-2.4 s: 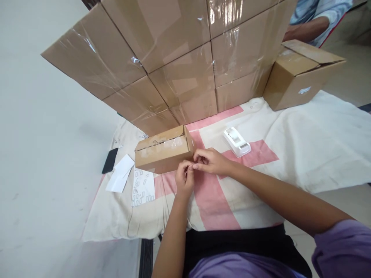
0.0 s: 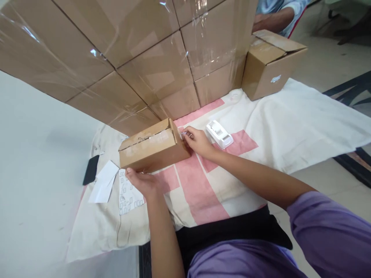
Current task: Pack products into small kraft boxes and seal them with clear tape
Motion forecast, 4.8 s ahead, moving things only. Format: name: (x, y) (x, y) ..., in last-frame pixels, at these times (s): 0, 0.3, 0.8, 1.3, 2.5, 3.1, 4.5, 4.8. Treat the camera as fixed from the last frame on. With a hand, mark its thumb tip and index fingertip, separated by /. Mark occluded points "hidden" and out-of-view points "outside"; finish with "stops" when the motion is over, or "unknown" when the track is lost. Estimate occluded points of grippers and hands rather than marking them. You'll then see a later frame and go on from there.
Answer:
long kraft box with ragged seam: (154, 148) (155, 147) (156, 146) (156, 146) (152, 150) (154, 154) (165, 163) (181, 158)
left hand: (129, 169)/(131, 162) (129, 169)/(133, 159) (129, 169)/(132, 160) (129, 168)/(132, 162) (125, 173)/(128, 163) (125, 173)/(133, 172) (130, 169)/(139, 168) (133, 168)/(143, 162)
right hand: (184, 136)/(182, 136) (184, 135)/(183, 136) (185, 135)/(184, 135) (185, 134)/(184, 135) (187, 146)/(176, 143) (185, 150)/(175, 134) (177, 206)/(174, 160) (186, 204)/(194, 159)

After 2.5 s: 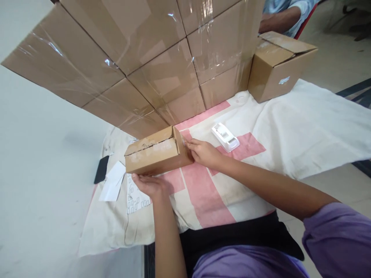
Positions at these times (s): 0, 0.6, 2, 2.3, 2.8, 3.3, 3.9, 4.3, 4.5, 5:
long kraft box with ragged seam: (158, 152) (160, 156) (169, 165) (185, 160) (341, 105) (313, 83) (300, 83) stops
small kraft box with notched flaps: hidden hidden hidden hidden hidden hidden hidden (105, 103) (112, 105) (56, 131)
green lidded jar: hidden hidden (111, 124) (111, 124) (111, 124) (111, 124) (111, 124) (112, 120) (113, 119) (46, 155)
left hand: (133, 174)/(136, 164) (132, 174)/(140, 173) (137, 170)/(146, 169) (140, 170)/(149, 163) (164, 162)/(168, 160) (171, 162)/(174, 163) (112, 153)/(112, 153) unknown
right hand: (192, 149)/(181, 145) (190, 153)/(180, 137) (182, 208)/(179, 162) (191, 206)/(199, 162) (326, 151)/outside (297, 126)/outside (151, 148)/(141, 139) (100, 122)/(99, 107) (112, 117)/(113, 112) (61, 145)/(65, 146)

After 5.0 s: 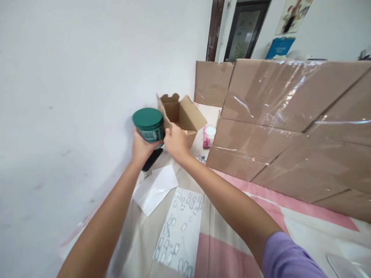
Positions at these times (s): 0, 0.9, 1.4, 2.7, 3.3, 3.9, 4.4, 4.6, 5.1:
small kraft box with notched flaps: (182, 120) hidden outside hidden outside outside outside outside outside
green lidded jar: (149, 127) outside hidden hidden outside outside outside outside outside
left hand: (162, 141)/(142, 127) outside unknown

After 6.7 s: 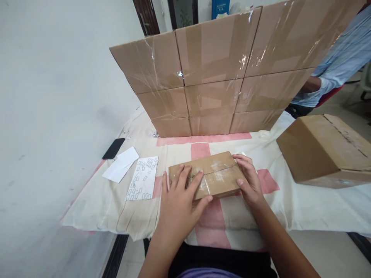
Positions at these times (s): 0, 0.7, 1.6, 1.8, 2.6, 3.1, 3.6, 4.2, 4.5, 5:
small kraft box with notched flaps: (206, 178) (200, 171) (193, 154) (187, 156) stops
left hand: (207, 195)/(203, 173) (200, 189)/(198, 167) (200, 168)/(200, 152) (243, 194)/(253, 187) (256, 176)/(248, 151) (256, 178)/(249, 152) stops
right hand: (237, 179)/(235, 161) (226, 183)/(225, 160) (253, 161)/(249, 168) (254, 159)/(250, 169) (248, 162)/(252, 172) (254, 170)/(261, 186) (256, 173)/(258, 189) (254, 175)/(259, 190) stops

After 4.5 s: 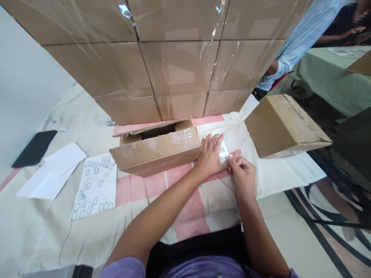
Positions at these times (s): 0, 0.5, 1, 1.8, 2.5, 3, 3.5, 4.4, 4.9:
left hand: (229, 160)/(223, 135) (229, 161)/(222, 135) (230, 160)/(222, 135) (230, 161)/(223, 135) (230, 160)/(223, 136) (228, 160)/(223, 136) (228, 160)/(223, 136) (230, 161)/(224, 137) (231, 161)/(229, 141)

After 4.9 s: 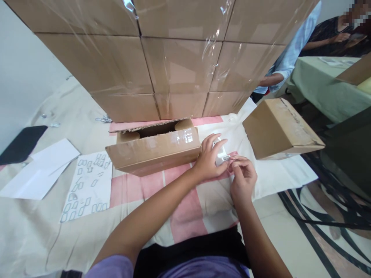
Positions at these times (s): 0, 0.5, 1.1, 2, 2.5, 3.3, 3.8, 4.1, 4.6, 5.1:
small kraft box with notched flaps: (155, 148) (155, 148) (155, 148) (159, 147) (159, 147) (165, 148) (163, 145) (163, 145) (161, 144) (164, 145)
strip of clear tape: (229, 159) (229, 160) (234, 159) (146, 120) (151, 121) (172, 131) (174, 134) stops
left hand: (229, 162)/(228, 142) (231, 158)/(232, 150) (235, 159)/(233, 161) (148, 116)/(147, 120) (157, 122)/(150, 96) (173, 135)/(171, 110) (172, 125)/(167, 127) (168, 123)/(167, 127) (52, 138)/(52, 131) (88, 186)/(99, 177)
right hand: (233, 162)/(234, 168) (229, 168)/(230, 163) (229, 166)/(228, 166) (179, 135)/(171, 131) (182, 136)/(179, 119) (182, 137)/(185, 118) (182, 136)/(184, 120) (183, 136)/(183, 122) stops

